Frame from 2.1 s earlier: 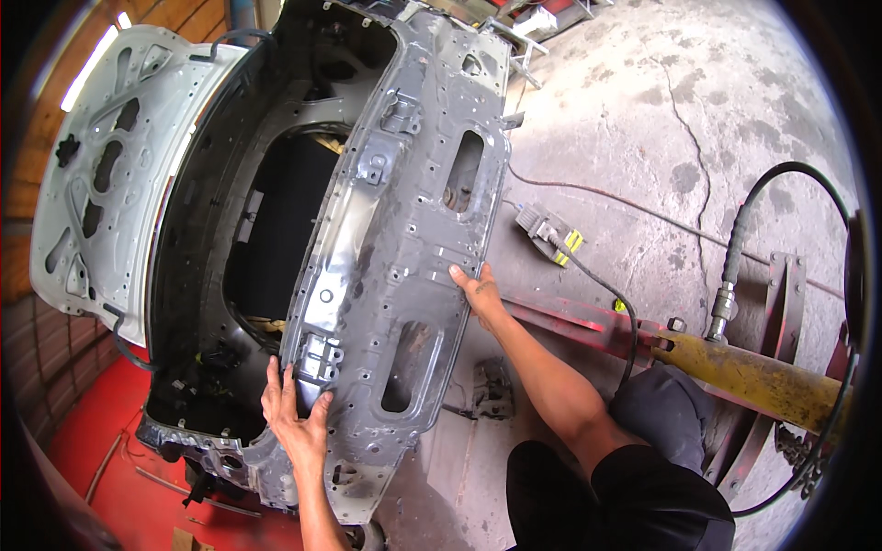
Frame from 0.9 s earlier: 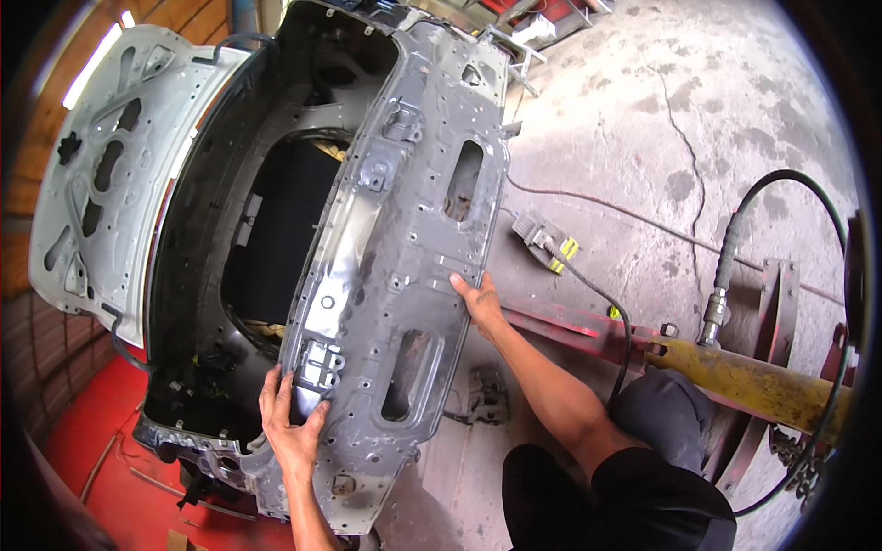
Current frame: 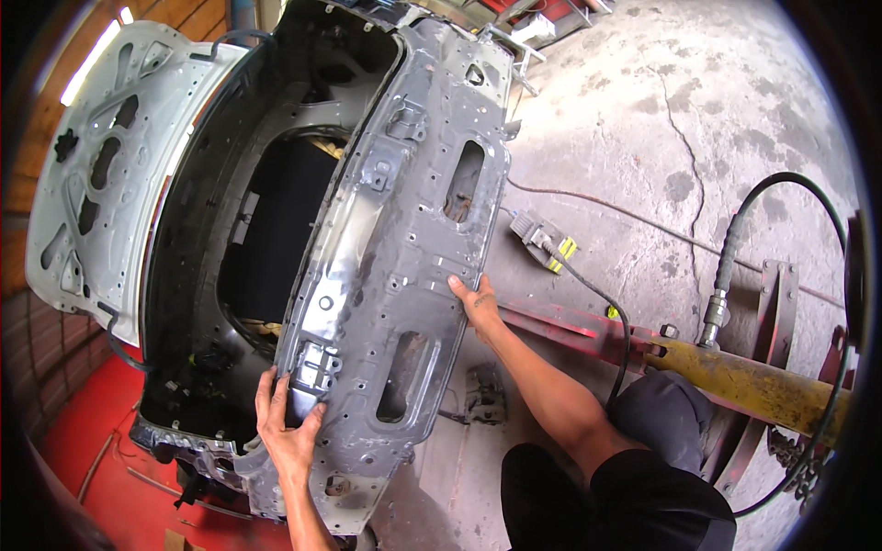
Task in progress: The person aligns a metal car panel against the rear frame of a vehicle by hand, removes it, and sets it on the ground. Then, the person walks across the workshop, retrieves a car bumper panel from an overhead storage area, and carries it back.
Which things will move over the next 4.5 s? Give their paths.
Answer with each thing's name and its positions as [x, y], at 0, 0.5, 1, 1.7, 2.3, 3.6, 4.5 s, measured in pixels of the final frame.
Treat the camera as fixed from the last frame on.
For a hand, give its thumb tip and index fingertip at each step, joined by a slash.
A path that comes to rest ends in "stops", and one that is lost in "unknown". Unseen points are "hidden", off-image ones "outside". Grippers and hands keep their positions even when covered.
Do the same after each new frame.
gray metal car rear panel: [400, 267] [400, 261] [401, 265] [392, 273] [389, 279] [367, 304] [387, 235]
right hand: [452, 277]/[473, 271] [454, 274]/[476, 269] [455, 276]/[473, 270] [454, 274]/[473, 272] [446, 276]/[473, 274] [412, 275]/[435, 240] [342, 277]/[400, 251]

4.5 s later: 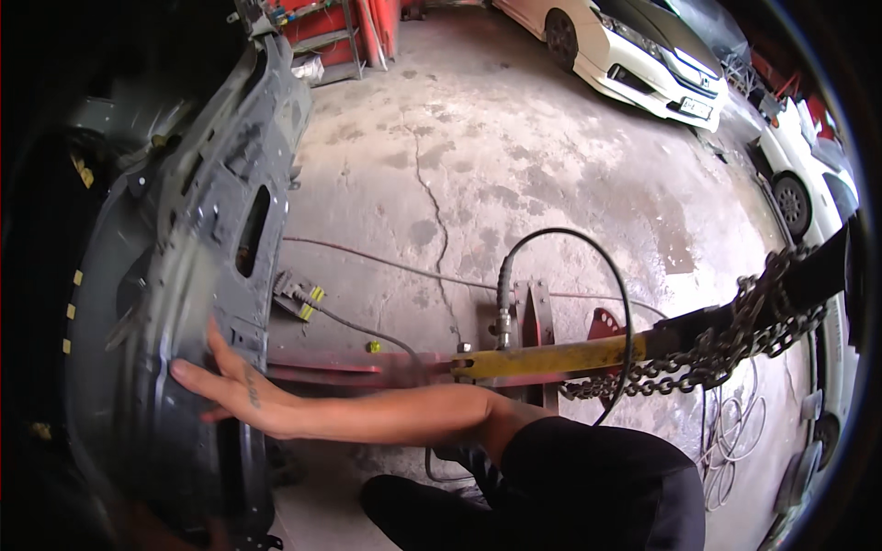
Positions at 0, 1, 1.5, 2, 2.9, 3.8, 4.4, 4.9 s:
gray metal car rear panel: [214, 296] [232, 307] [225, 285] [219, 275] [228, 348] [255, 404] [186, 368] [187, 357]
left hand: [202, 507]/[136, 497] [212, 505]/[162, 490] [158, 451]/[125, 415] [142, 404]/[112, 337] [207, 511]/[146, 411] [227, 391]/[238, 381] [257, 377]/[267, 381] [225, 354]/[247, 361]
right hand: [180, 361]/[212, 316] [186, 362]/[237, 362] [195, 365]/[259, 377] [201, 352]/[255, 366] [206, 357]/[250, 365] [166, 332]/[207, 343] [181, 336]/[223, 361] [188, 372]/[205, 351]

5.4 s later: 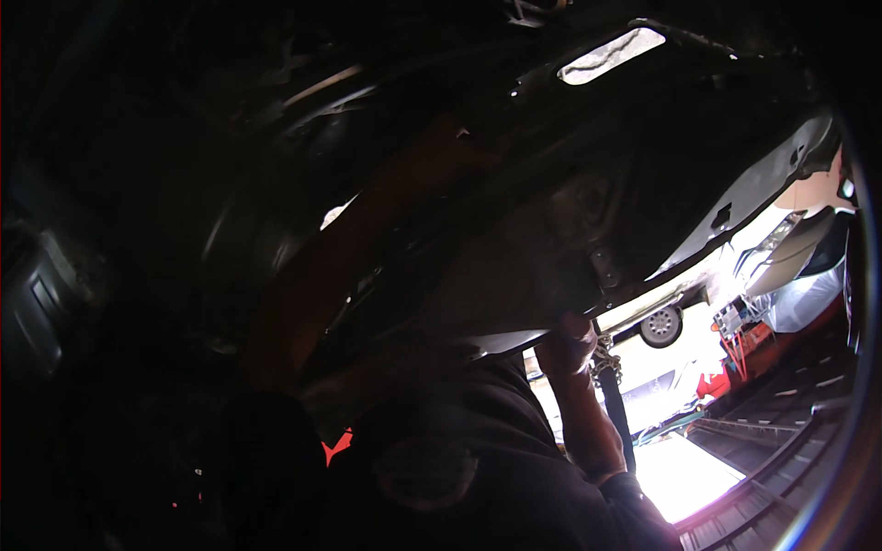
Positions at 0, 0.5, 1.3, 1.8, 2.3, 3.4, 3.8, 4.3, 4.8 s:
gray metal car rear panel: [565, 324] [570, 323] [569, 324] [569, 323] [572, 318] [586, 302] [592, 257] [559, 253] [543, 192]
left hand: [510, 159]/[484, 129] [516, 148]/[494, 122] [513, 150]/[490, 112] [492, 147]/[476, 122] [470, 164]/[467, 154] [448, 174]/[447, 144] [389, 99]/[397, 85] [483, 342]/[469, 288] [451, 308]/[470, 285]
right hand: [576, 324]/[550, 292] [581, 328]/[555, 295] [544, 329]/[556, 300] [552, 324]/[549, 300] [543, 315]/[544, 303] [541, 307]/[539, 270] [542, 289]/[542, 251] [535, 266]/[528, 246] [525, 193]/[525, 193]

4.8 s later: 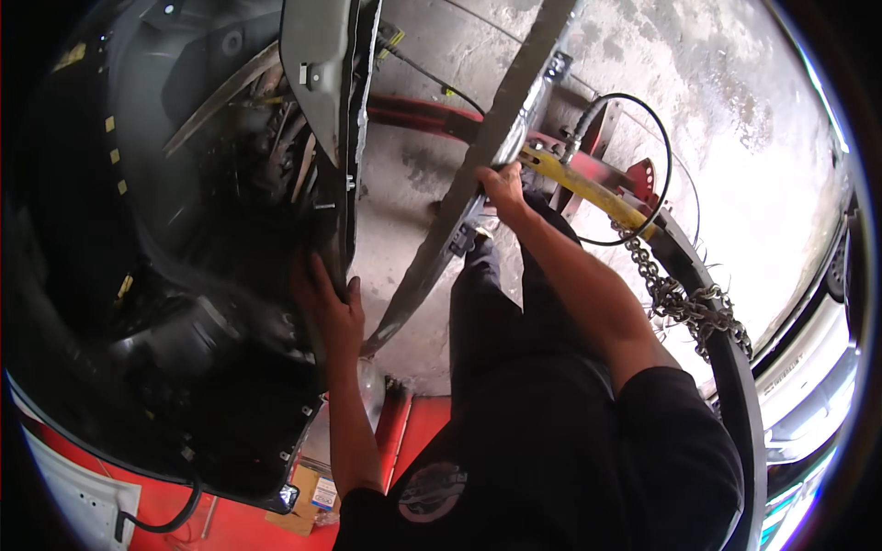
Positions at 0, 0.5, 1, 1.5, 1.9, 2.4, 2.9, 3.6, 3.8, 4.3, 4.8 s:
gray metal car rear panel: [489, 154] [449, 128] [462, 141] [506, 108] [530, 88] [533, 75] [551, 80] [464, 163] stops
left hand: [357, 275]/[313, 247] [345, 275]/[310, 251] [344, 272]/[312, 249] [344, 276]/[311, 251] [340, 283]/[306, 260] [329, 310]/[287, 301] [334, 293]/[295, 287] [340, 276]/[309, 250] [354, 266]/[313, 246] [352, 309]/[324, 299] [347, 316]/[331, 299]
right hand: [477, 166]/[501, 166] [428, 139]/[459, 135] [463, 167]/[475, 156] [527, 132]/[524, 123] [585, 62]/[579, 64] [591, 63]/[581, 63] [601, 90]/[599, 88] [543, 225]/[543, 210] [565, 255]/[567, 237] [571, 336]/[575, 320] [568, 375]/[572, 361]

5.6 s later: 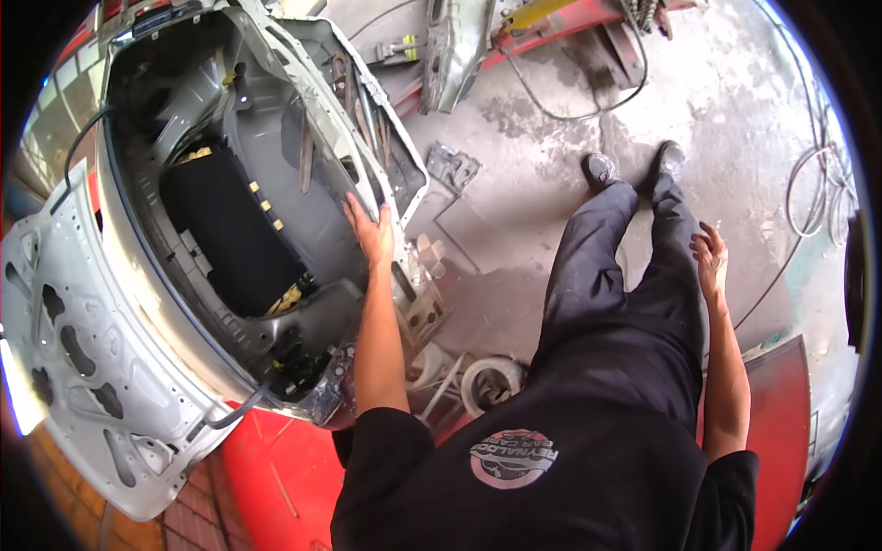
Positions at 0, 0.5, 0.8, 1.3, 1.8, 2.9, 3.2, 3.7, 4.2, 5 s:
left hand: [387, 202]/[347, 191] [328, 129]/[321, 123] [318, 142]/[309, 135] [300, 153]/[294, 155] [299, 154]/[304, 159] [298, 155]/[303, 161] [311, 149]/[306, 151] [305, 147]/[302, 152] [303, 146]/[306, 152] [298, 141]/[304, 146]
right hand: [700, 236]/[700, 220] [590, 229]/[588, 220] [566, 224]/[566, 218] [553, 202]/[549, 206] [551, 200]/[548, 204] [555, 191]/[553, 200] [557, 185]/[550, 199] [557, 188]/[551, 196] stops

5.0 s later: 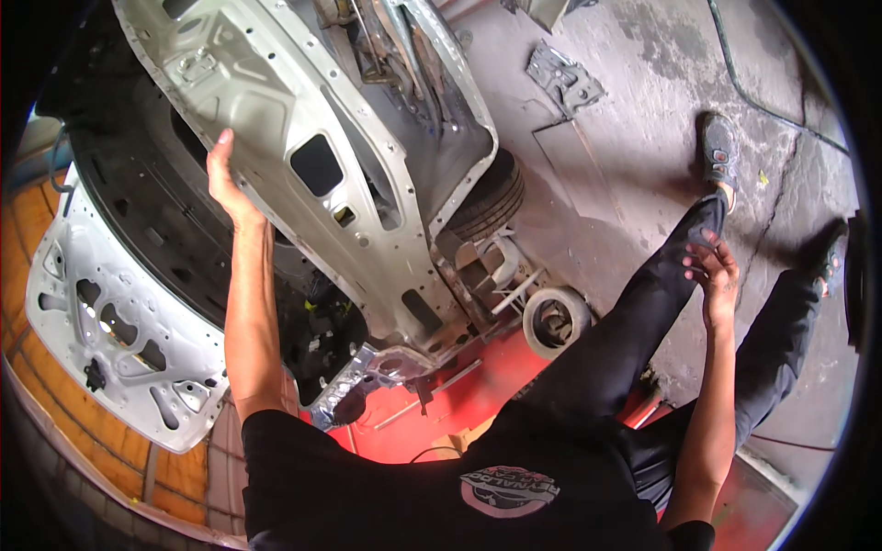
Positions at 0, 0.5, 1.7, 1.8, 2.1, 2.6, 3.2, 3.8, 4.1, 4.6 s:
left hand: [220, 134]/[240, 128] [221, 128]/[241, 117] [237, 114]/[247, 93] [244, 113]/[246, 90] [243, 118]/[215, 123] [524, 376]/[539, 374] [414, 342]/[435, 345] [430, 349]/[453, 335] [441, 350]/[465, 332] [446, 342]/[474, 325]
right hand: [715, 245]/[702, 230] [714, 251]/[708, 231] [731, 301]/[732, 277] [737, 320]/[739, 292] unknown

